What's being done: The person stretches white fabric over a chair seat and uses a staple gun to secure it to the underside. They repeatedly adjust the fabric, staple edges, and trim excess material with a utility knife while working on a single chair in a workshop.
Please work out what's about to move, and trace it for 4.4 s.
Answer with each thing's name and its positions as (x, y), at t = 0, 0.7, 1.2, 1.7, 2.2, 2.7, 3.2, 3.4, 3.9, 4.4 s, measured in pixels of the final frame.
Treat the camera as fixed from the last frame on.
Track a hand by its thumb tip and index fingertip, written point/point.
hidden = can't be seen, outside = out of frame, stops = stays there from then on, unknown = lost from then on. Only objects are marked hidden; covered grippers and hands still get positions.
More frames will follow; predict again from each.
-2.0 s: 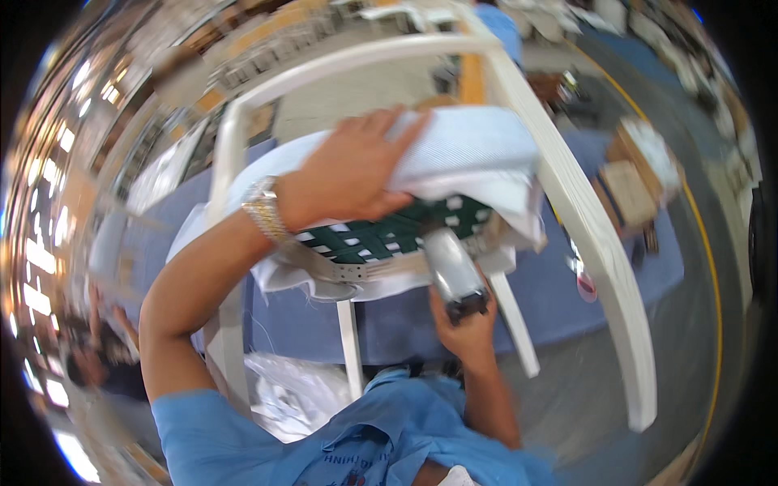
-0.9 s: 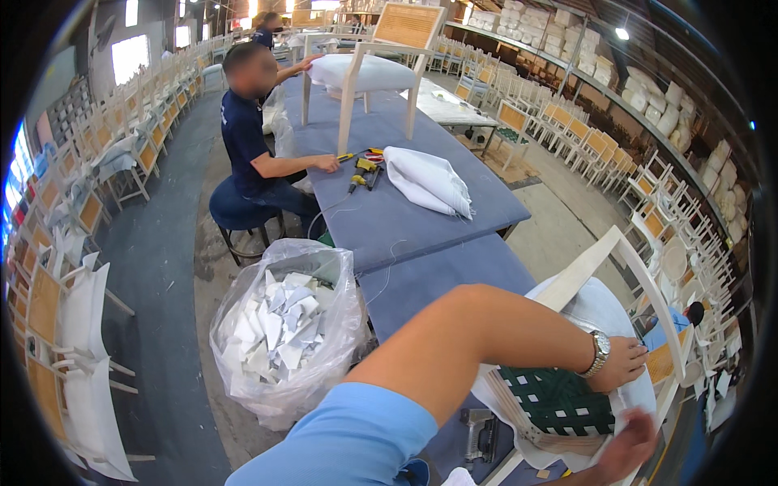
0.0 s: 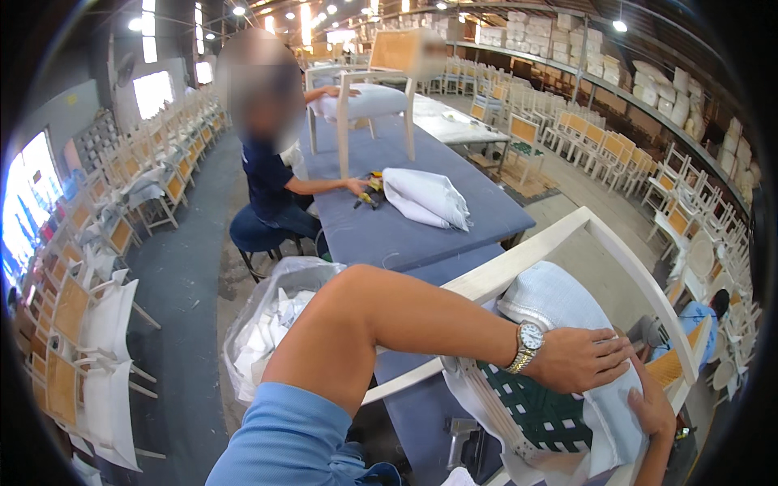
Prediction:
white wooden armchair with fabric-covered seat: (565, 371) (550, 372) (558, 382) (579, 414) (545, 359) (520, 350) (551, 373) (561, 379) (567, 392) (571, 396)
yellow-handled screwdriver: hidden hidden outside outside outside outside outside (573, 485) outside outside
left hand: (594, 384)/(624, 362) (602, 389)/(628, 365) (578, 286)/(579, 250) (527, 233)/(538, 217) (518, 227)/(521, 206) (507, 215)/(506, 197) (522, 250)/(534, 229) (539, 254)/(532, 228) (546, 279)/(548, 245) (614, 377)/(621, 333)
right hand: (630, 392)/(636, 358) (625, 417)/(643, 365) outside/(619, 469) outside outside (541, 485)/(547, 483) outside outside outside outside

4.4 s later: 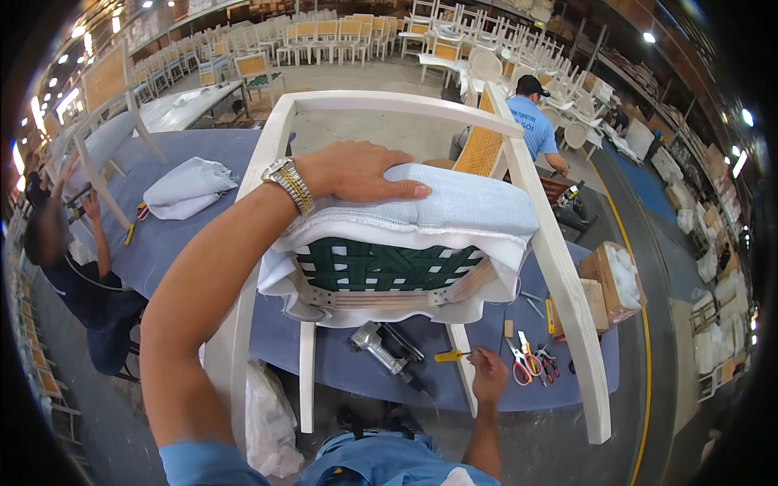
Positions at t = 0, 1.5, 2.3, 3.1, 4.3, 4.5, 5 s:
white wooden armchair with fabric-covered seat: (395, 243) (392, 238) (391, 244) (391, 238) (411, 239) (421, 247) (409, 241)
yellow-handled screwdriver: (451, 356) (440, 302) (436, 291) (417, 262) (474, 344) (503, 423) (502, 354)
left hand: (418, 197)/(400, 158) (386, 229)/(394, 153) (386, 232)/(397, 157) (391, 234)/(397, 157) (388, 283)/(421, 189) (390, 306)/(425, 209) (390, 301)/(423, 230)
right hand: (476, 354)/(477, 349) (418, 314)/(436, 287) (411, 306)/(420, 275) (409, 274)/(404, 271) (463, 357)/(444, 358) (510, 431)/(495, 426) (492, 368)/(501, 367)

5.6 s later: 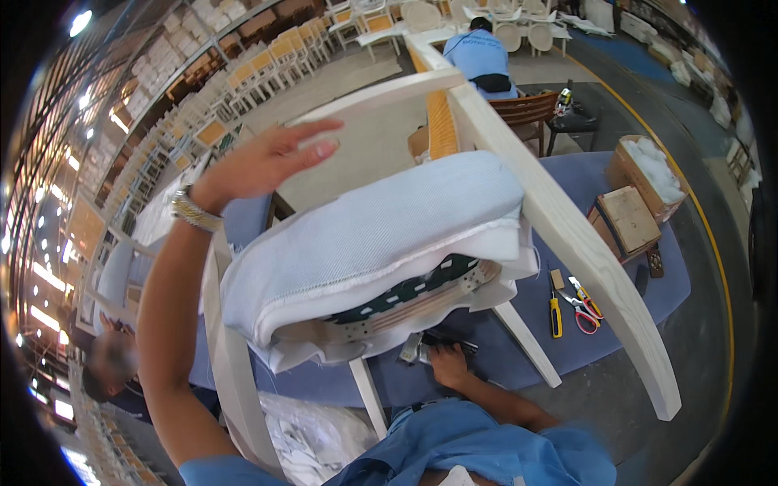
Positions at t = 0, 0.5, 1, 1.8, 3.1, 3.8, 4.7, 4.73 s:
white wooden armchair with fabric-covered seat: (383, 267) (371, 268) (377, 276) (381, 267) (366, 281) (363, 278) (357, 302) (356, 303)
silver pneumatic staple gun: (423, 349) (494, 345) (468, 314) (409, 343) (425, 345) (370, 366) (405, 355) (403, 355)
left hand: (323, 152)/(332, 132) (373, 176)/(380, 210) (387, 250)/(374, 174) (363, 273)/(369, 179) (362, 284)/(347, 189) (327, 286)/(348, 192) (340, 299)/(321, 206) (338, 299)/(321, 206)
right hand: (437, 367)/(434, 354) (459, 348)/(473, 324) (440, 317)/(462, 285) (382, 367)/(414, 311) (396, 349)/(413, 317) (351, 391)/(372, 328) (388, 353)/(398, 325) (384, 357)/(394, 326)

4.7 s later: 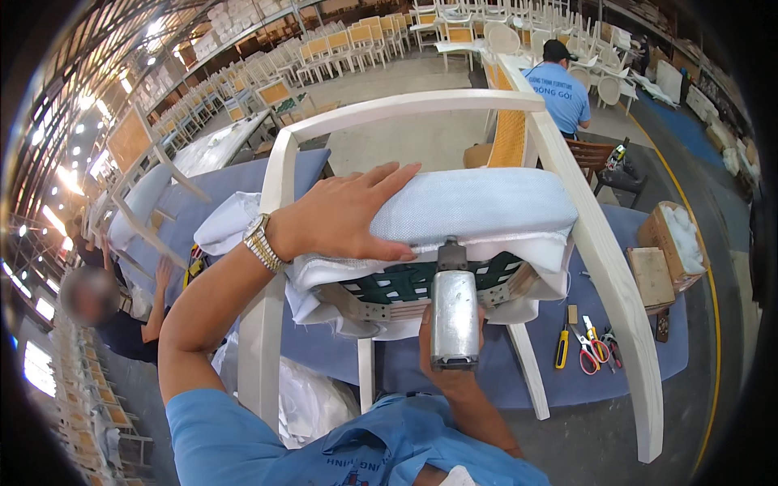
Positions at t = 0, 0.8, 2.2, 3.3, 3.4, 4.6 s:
white wooden armchair with fabric-covered seat: (419, 255) (424, 247) (344, 295) (278, 333) (286, 330) (432, 259)
silver pneumatic staple gun: (453, 311) (392, 317) (294, 419) hidden hidden (425, 392)
left hand: (400, 250)/(409, 163) (366, 244)/(413, 161) (279, 437)/(287, 431) (334, 463)/(336, 439) (338, 464)/(343, 434) (417, 240)/(423, 157)
right hand: (416, 323)/(437, 294) (361, 343)/(398, 289) (355, 256)/(335, 265) (438, 353)/(454, 351) (444, 357)/(461, 354) (417, 378)/(438, 365)

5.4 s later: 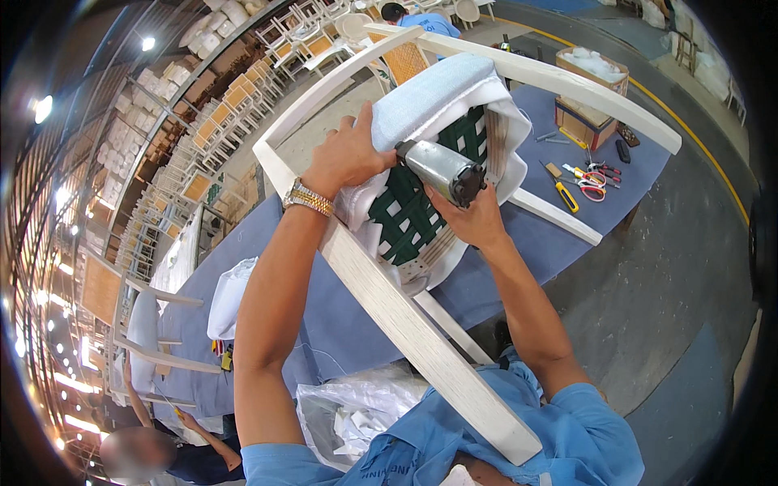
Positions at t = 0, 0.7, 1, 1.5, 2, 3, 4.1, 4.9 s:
silver pneumatic staple gun: (440, 170) (433, 178) (449, 175) (436, 179) (426, 185) (441, 196) (402, 209) (399, 209)
left hand: (392, 158)/(362, 104) (391, 169)/(379, 103) (343, 120)/(332, 100) (383, 164)/(356, 111) (379, 170)/(360, 110) (348, 146)/(336, 115) (354, 193)/(354, 119) (362, 188)/(336, 130)
right hand: (427, 194)/(434, 176) (421, 207)/(429, 187) (425, 204)/(428, 190) (415, 209)/(425, 184) (414, 217)/(422, 187) (418, 219)/(425, 201) (400, 243)/(402, 205) (394, 232)/(400, 207)

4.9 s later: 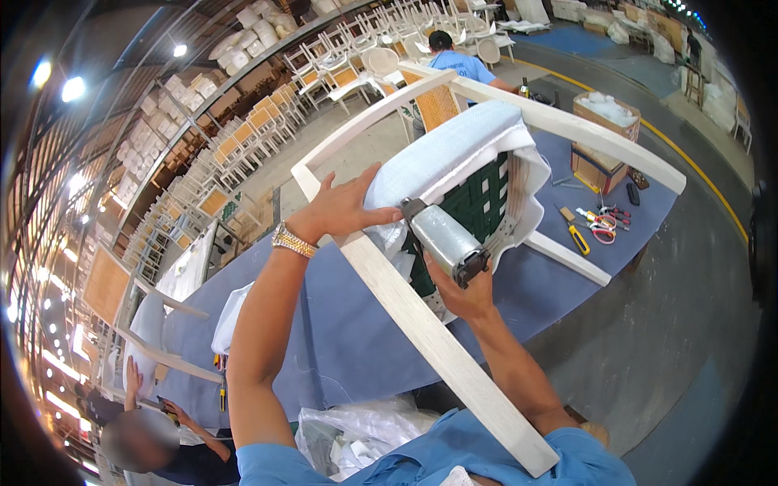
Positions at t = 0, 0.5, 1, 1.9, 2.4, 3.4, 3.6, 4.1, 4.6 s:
white wooden armchair with fabric-covered seat: (450, 194) (454, 192) (456, 197) (451, 192) (452, 195) (445, 201) (448, 197) (450, 197) (447, 215)
silver pneumatic staple gun: (445, 241) (433, 249) (430, 253) (429, 260) (434, 260) (419, 269) (417, 269) (419, 268) (478, 285)
left hand: (397, 220)/(375, 164) (386, 234)/(381, 159) (387, 242)/(387, 158) (377, 234)/(367, 178) (385, 222)/(370, 170) (418, 175)/(397, 164) (414, 177)/(394, 164) (417, 177)/(392, 167) (398, 202)/(378, 165)
right hand: (425, 264)/(432, 241) (417, 280)/(429, 250) (420, 283)/(431, 248) (413, 288)/(422, 259) (414, 285)/(426, 261) (407, 302)/(413, 264) (407, 298)/(412, 261) (409, 295)/(415, 259) (461, 306)/(470, 285)

